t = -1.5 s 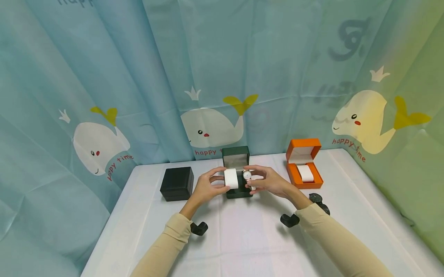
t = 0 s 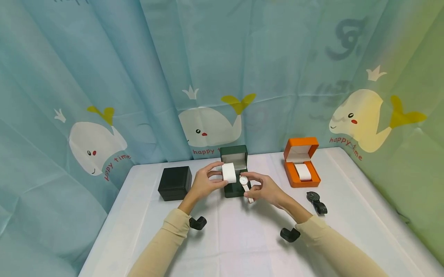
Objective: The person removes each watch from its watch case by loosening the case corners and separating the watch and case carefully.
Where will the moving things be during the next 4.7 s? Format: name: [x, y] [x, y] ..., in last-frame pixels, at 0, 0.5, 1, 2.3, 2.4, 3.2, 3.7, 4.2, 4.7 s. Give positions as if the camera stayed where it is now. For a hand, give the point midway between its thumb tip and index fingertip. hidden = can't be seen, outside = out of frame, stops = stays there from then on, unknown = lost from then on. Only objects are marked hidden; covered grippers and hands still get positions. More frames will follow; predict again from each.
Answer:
white wristwatch: [245, 184] [245, 189] [243, 195] [239, 207] stops
right hand: [242, 185] [243, 189] [240, 196] [235, 206] [235, 207] [235, 210] [236, 210] [236, 210] [236, 206]

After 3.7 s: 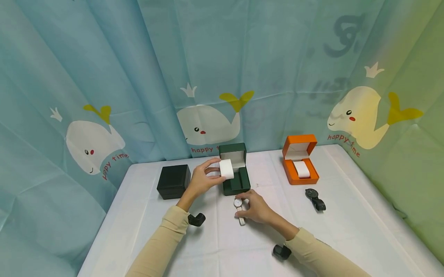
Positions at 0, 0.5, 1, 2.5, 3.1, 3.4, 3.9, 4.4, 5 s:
white watch cushion: [227, 169] [227, 169] [227, 169] [230, 171] [231, 171] [234, 174] stops
left hand: [222, 170] [222, 170] [223, 170] [227, 171] [229, 172] [232, 174] stops
right hand: [235, 208] [235, 208] [236, 204] [238, 202] [240, 202] stops

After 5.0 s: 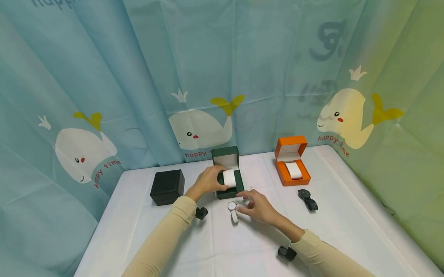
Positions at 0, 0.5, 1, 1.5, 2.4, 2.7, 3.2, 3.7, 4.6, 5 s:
left hand: [227, 179] [227, 180] [228, 180] [228, 180] [225, 178] [222, 177] [213, 177] [200, 176] [185, 176] [178, 175]
right hand: [237, 204] [236, 204] [236, 205] [236, 204] [234, 201] [233, 199] [225, 198] [212, 198] [203, 197] [201, 192]

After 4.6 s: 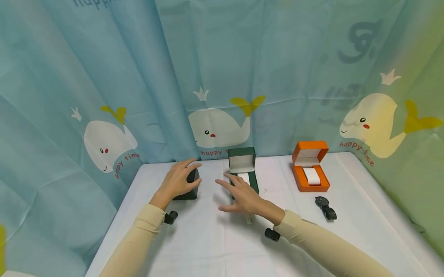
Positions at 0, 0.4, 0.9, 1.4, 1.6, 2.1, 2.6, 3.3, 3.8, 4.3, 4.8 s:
left hand: [201, 173] [194, 171] [181, 170] [172, 170] [169, 171] [167, 176] [167, 178] [173, 187] stops
right hand: [217, 195] [216, 191] [208, 186] [199, 183] [196, 181] [189, 180] [187, 179] [187, 181] stops

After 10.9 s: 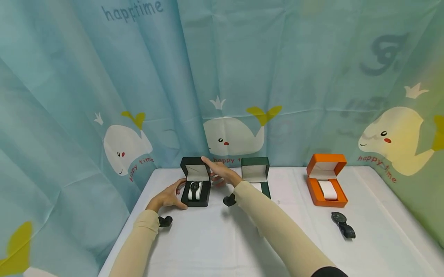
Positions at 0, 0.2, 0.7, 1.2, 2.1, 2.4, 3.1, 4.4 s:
right hand: [206, 161] [205, 161] [208, 162] [211, 163] [206, 182] [204, 187] stops

